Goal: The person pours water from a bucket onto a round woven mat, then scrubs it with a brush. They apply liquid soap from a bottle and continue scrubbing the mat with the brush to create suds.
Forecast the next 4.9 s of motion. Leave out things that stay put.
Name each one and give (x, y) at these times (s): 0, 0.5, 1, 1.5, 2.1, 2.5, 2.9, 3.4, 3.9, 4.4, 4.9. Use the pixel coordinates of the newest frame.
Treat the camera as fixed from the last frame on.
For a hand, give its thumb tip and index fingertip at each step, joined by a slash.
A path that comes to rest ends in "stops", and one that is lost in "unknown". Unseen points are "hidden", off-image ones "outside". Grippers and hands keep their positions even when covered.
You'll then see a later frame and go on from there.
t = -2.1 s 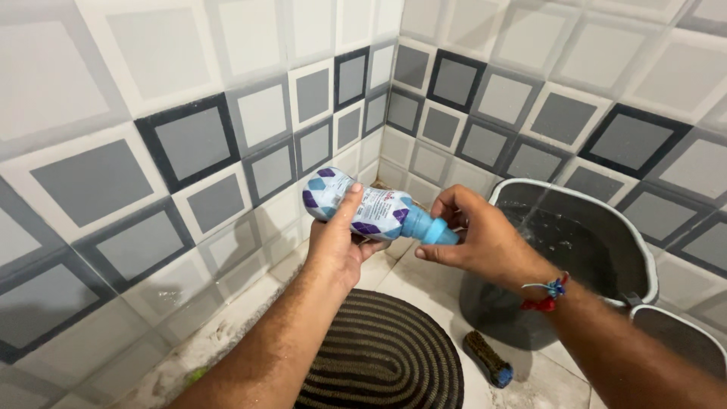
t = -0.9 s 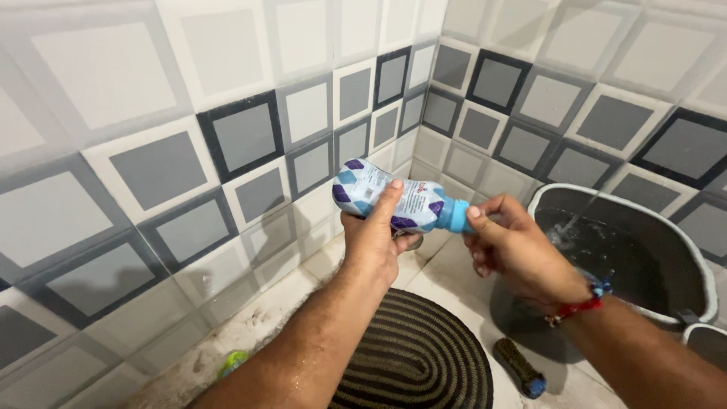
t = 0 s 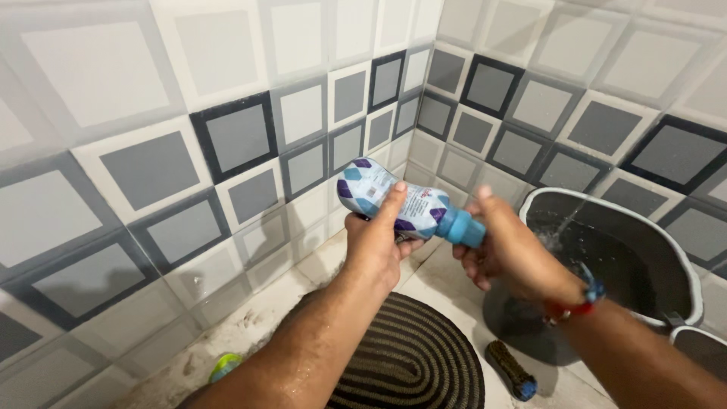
patterned soap bottle with blue cap: (407, 206) (413, 209) (411, 206) (410, 208) (384, 219) (282, 342) hidden hidden hidden (238, 314) (238, 314)
left hand: (399, 185)/(390, 193) (414, 193)/(397, 187) (406, 188)/(391, 189) (413, 193)/(388, 194) (373, 246)/(357, 259) (269, 272)/(246, 250) (234, 286)/(215, 265) (272, 275)/(256, 254) (245, 279)/(223, 264) (322, 269)/(305, 245) (448, 343)/(438, 277)
right hand: (477, 195)/(461, 217) (482, 198)/(461, 235) (469, 195)/(462, 224) (474, 213)/(463, 238) (410, 212)/(424, 221) (271, 331)/(291, 303) (213, 337)/(228, 310) (215, 327)/(224, 303) (206, 319)/(210, 296) (313, 283)/(326, 259) (474, 312)/(501, 290)

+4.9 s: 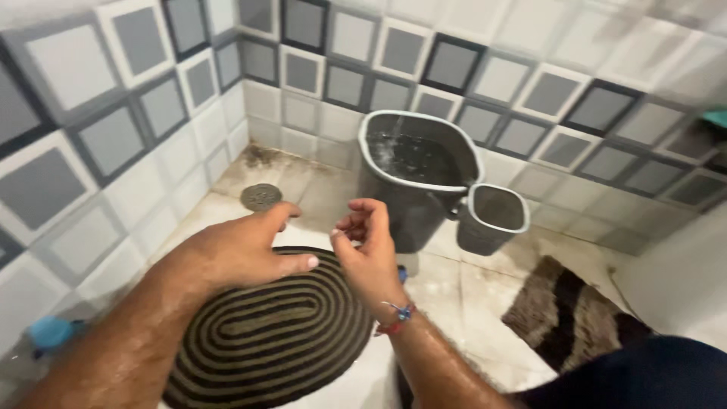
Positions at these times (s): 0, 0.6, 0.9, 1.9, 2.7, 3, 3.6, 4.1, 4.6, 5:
dark scrubbing brush: (401, 273) (401, 273) (401, 273) (388, 277) (289, 200) (299, 200) (300, 343) (285, 359) (286, 343) (300, 343)
left hand: (315, 268)/(293, 214) (351, 276)/(340, 210) (332, 262)/(323, 209) (300, 229)/(295, 210) (304, 233)/(285, 202) (312, 243)/(283, 210) (261, 384)/(225, 323) (264, 381)/(223, 324) stops
right hand: (334, 233)/(352, 206) (347, 229)/(361, 208) (329, 217)/(335, 205) (390, 286)/(395, 267) (291, 190)/(308, 157) (290, 209)/(294, 201) (300, 349)/(286, 327) (285, 360)/(272, 342) (286, 345)/(273, 325) (296, 357)/(284, 327)

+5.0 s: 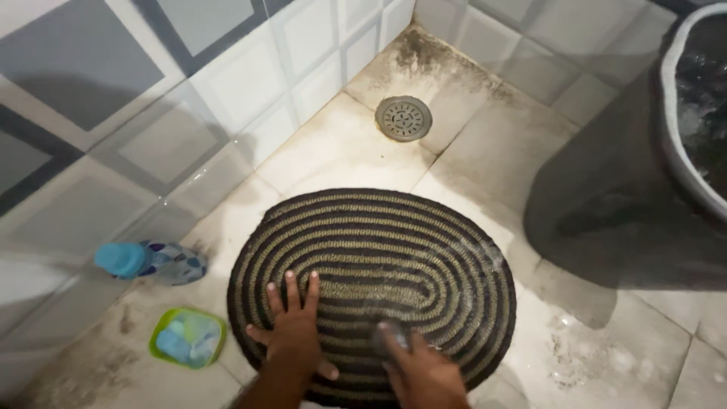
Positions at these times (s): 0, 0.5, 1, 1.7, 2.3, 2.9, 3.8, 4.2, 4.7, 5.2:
dark scrubbing brush: (393, 343) (406, 340) (427, 322) (434, 257) (368, 280) (432, 218) (372, 269) (410, 258) (373, 303) (383, 351)
left hand: (338, 376)/(316, 274) (337, 370)/(316, 268) (335, 370)/(319, 268) (325, 366)/(332, 262) (327, 358)/(336, 256) stops
right hand: (384, 370)/(380, 322) (396, 356)/(405, 316) (422, 334)/(439, 294) (422, 270)/(430, 240) (367, 283)/(361, 253) (418, 235)/(429, 208) (375, 281)/(378, 249) (408, 269)/(418, 241) (375, 316)/(386, 278) (420, 286)/(430, 281)

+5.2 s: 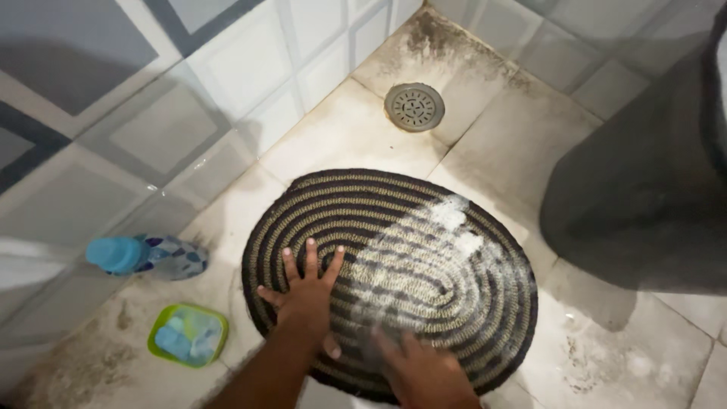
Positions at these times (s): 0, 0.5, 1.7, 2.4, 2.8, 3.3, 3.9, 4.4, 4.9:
dark scrubbing brush: (386, 348) (419, 266) (413, 375) (491, 259) (486, 227) (488, 334) (438, 315) (465, 295) (395, 364)
oval striped woven mat: (389, 285) (389, 285) (389, 285) (389, 285) (389, 285) (394, 279) (390, 288) (402, 262) (402, 259)
left hand: (334, 355)/(340, 247) (337, 353)/(341, 248) (335, 353)/(338, 246) (337, 348)/(338, 243) (336, 348)/(340, 244) (314, 303)/(355, 215) (378, 334)/(347, 302) (372, 306)/(353, 257) (367, 306)/(352, 272)
right hand: (427, 283)/(437, 277) (418, 277)/(418, 253) (459, 317)/(452, 277) (489, 273)/(513, 239) (483, 251)/(503, 211) (486, 366)/(509, 315) (437, 348)/(444, 313) (473, 322)/(477, 276) (398, 371)/(378, 338)

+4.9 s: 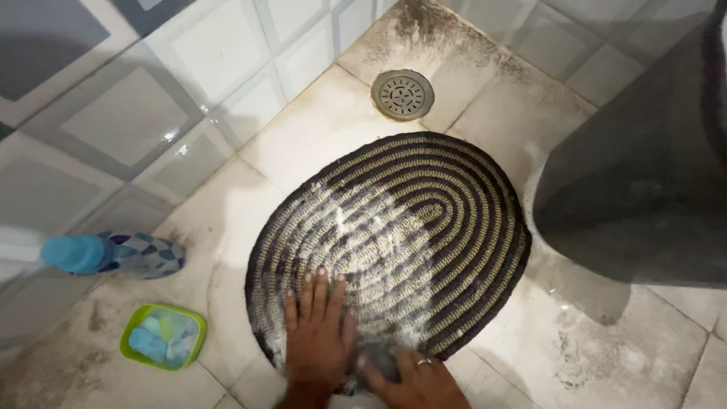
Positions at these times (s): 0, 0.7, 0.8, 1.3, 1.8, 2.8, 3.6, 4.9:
dark scrubbing brush: (383, 365) (447, 304) (412, 353) (454, 274) (500, 246) (414, 323) (415, 322) (432, 280)
right hand: (386, 372)/(364, 340) (441, 311)/(433, 277) (422, 368)/(398, 352) (455, 293)/(442, 267) (482, 269)/(478, 244) (406, 339)/(391, 313) (417, 328)/(402, 298) (423, 281)/(416, 257)

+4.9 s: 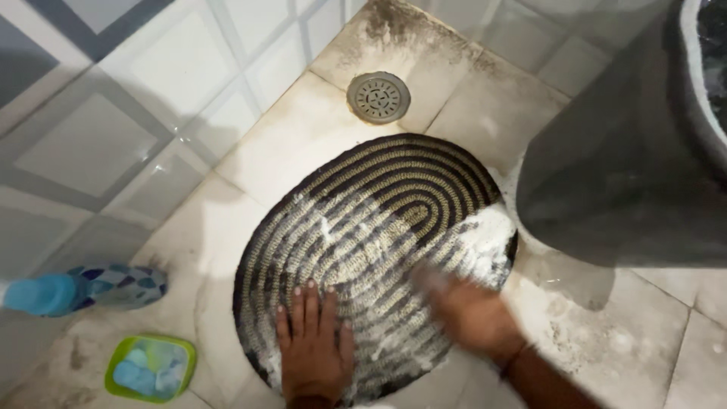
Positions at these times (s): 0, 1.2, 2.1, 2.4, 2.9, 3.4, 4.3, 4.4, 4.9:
dark scrubbing brush: (429, 284) (432, 262) (455, 206) (420, 218) (460, 173) (478, 187) (464, 316) (502, 295) (474, 282)
left hand: (345, 326)/(327, 289) (373, 386)/(331, 281) (372, 380)/(334, 275) (370, 380)/(332, 274) (374, 382)/(331, 281) (373, 373)/(331, 277) (374, 312)/(351, 270) stops
right hand: (421, 286)/(412, 262) (433, 274)/(427, 245) (447, 227)/(456, 195) (420, 229)/(425, 196) (441, 194)/(454, 172) (470, 206)/(499, 163) (474, 340)/(455, 296) (488, 313)/(501, 272) (467, 303)/(472, 257)

